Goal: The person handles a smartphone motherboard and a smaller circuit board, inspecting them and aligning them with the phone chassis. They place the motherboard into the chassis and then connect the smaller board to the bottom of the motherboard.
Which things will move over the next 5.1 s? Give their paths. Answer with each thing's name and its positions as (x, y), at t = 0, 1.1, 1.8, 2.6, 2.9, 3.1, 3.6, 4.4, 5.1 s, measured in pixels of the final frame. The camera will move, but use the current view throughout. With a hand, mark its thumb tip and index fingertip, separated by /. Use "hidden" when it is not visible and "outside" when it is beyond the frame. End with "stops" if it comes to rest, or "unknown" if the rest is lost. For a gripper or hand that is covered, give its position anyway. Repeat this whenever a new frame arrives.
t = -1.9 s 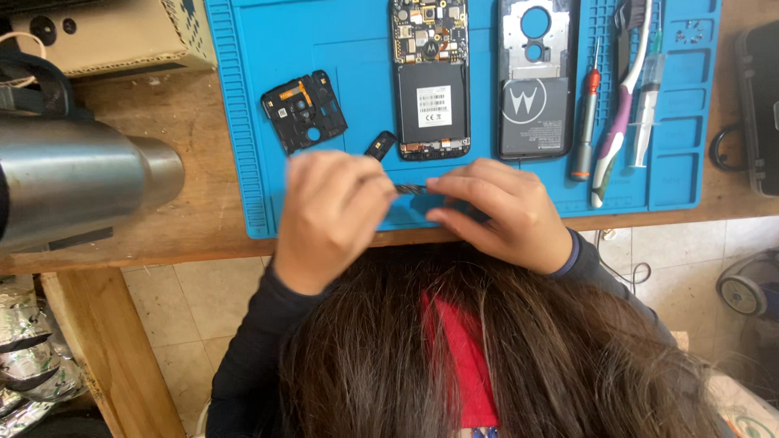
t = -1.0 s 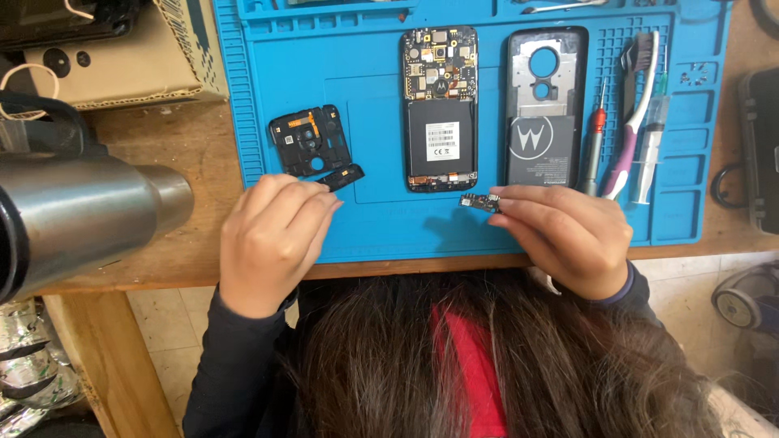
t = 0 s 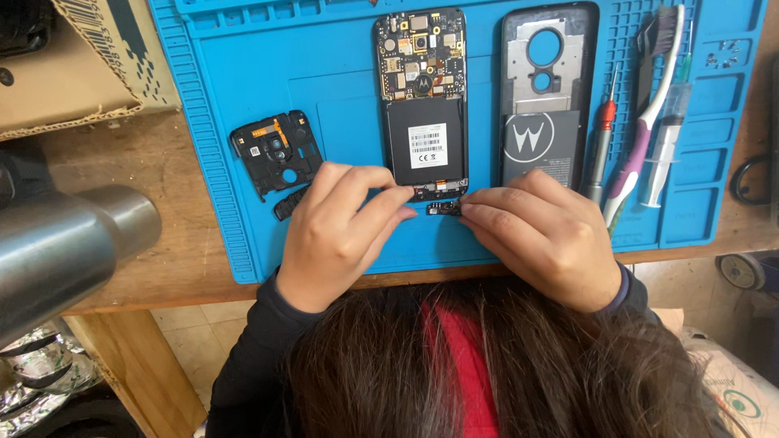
small charging-port circuit board: (448, 208) (438, 235) (425, 250) (432, 277) (440, 272) (437, 266) (437, 264) (444, 256) (443, 251)
left hand: (409, 199)/(402, 191) (421, 229)/(404, 216) (436, 253)/(415, 248) (403, 280)/(417, 273) (401, 272)/(415, 266) (402, 256)/(414, 254) (419, 272)/(418, 257) (427, 266)/(429, 249) (428, 263)/(428, 246)
right hand: (468, 216)/(468, 204) (462, 229)/(465, 231) (439, 239)/(454, 207) (452, 278)/(460, 253) (460, 277)/(482, 266) (456, 271)/(480, 268) (455, 270)/(478, 260) (463, 258)/(494, 251) (459, 248)/(487, 255)

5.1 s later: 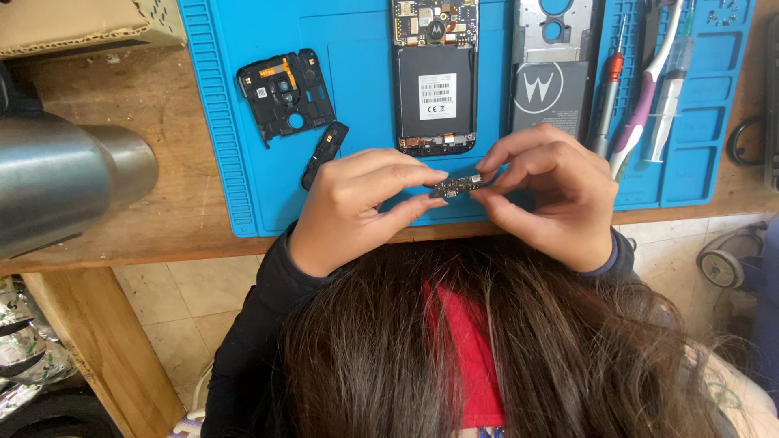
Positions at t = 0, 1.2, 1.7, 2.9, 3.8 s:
small charging-port circuit board: (458, 186) (439, 140) stops
left hand: (442, 200)/(444, 179) (406, 140)/(413, 133) (406, 140)/(411, 135) (412, 142)/(411, 145) (410, 142)/(408, 151)
right hand: (474, 185)/(503, 188) (462, 144)/(494, 149) (461, 138)/(468, 149) (461, 135)/(476, 137) (462, 139)/(478, 139)

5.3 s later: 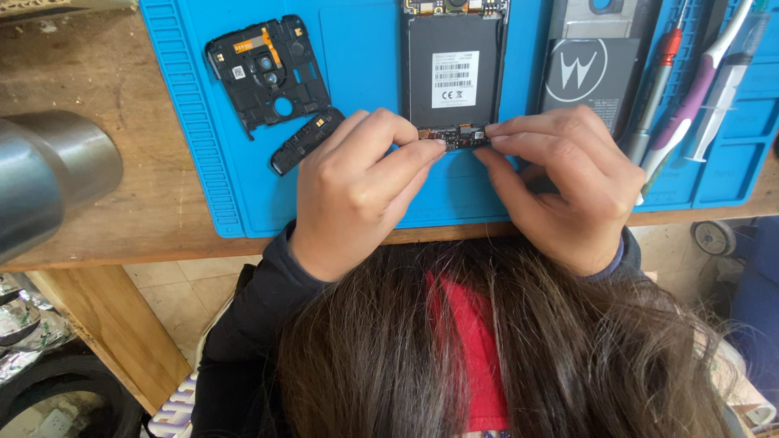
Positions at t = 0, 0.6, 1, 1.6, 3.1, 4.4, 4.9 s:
right hand: (480, 137)/(498, 141) (483, 133)/(497, 144) (488, 142)/(489, 154) (478, 162)/(471, 164) (514, 141)/(514, 156) (500, 138)/(501, 150) (502, 139)/(504, 151)

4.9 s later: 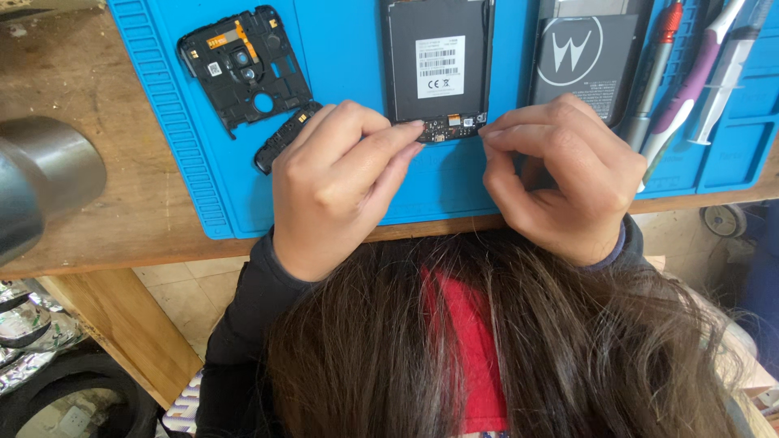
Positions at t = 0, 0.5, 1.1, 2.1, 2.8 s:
left hand: (410, 135)/(418, 124) (419, 137)/(413, 119) (434, 134)/(420, 121) (441, 138)/(416, 121) (432, 134)/(418, 121)
right hand: (493, 128)/(495, 141) (472, 132)/(492, 140) (479, 125)/(505, 132) (481, 126)/(485, 128) (476, 129)/(473, 123)

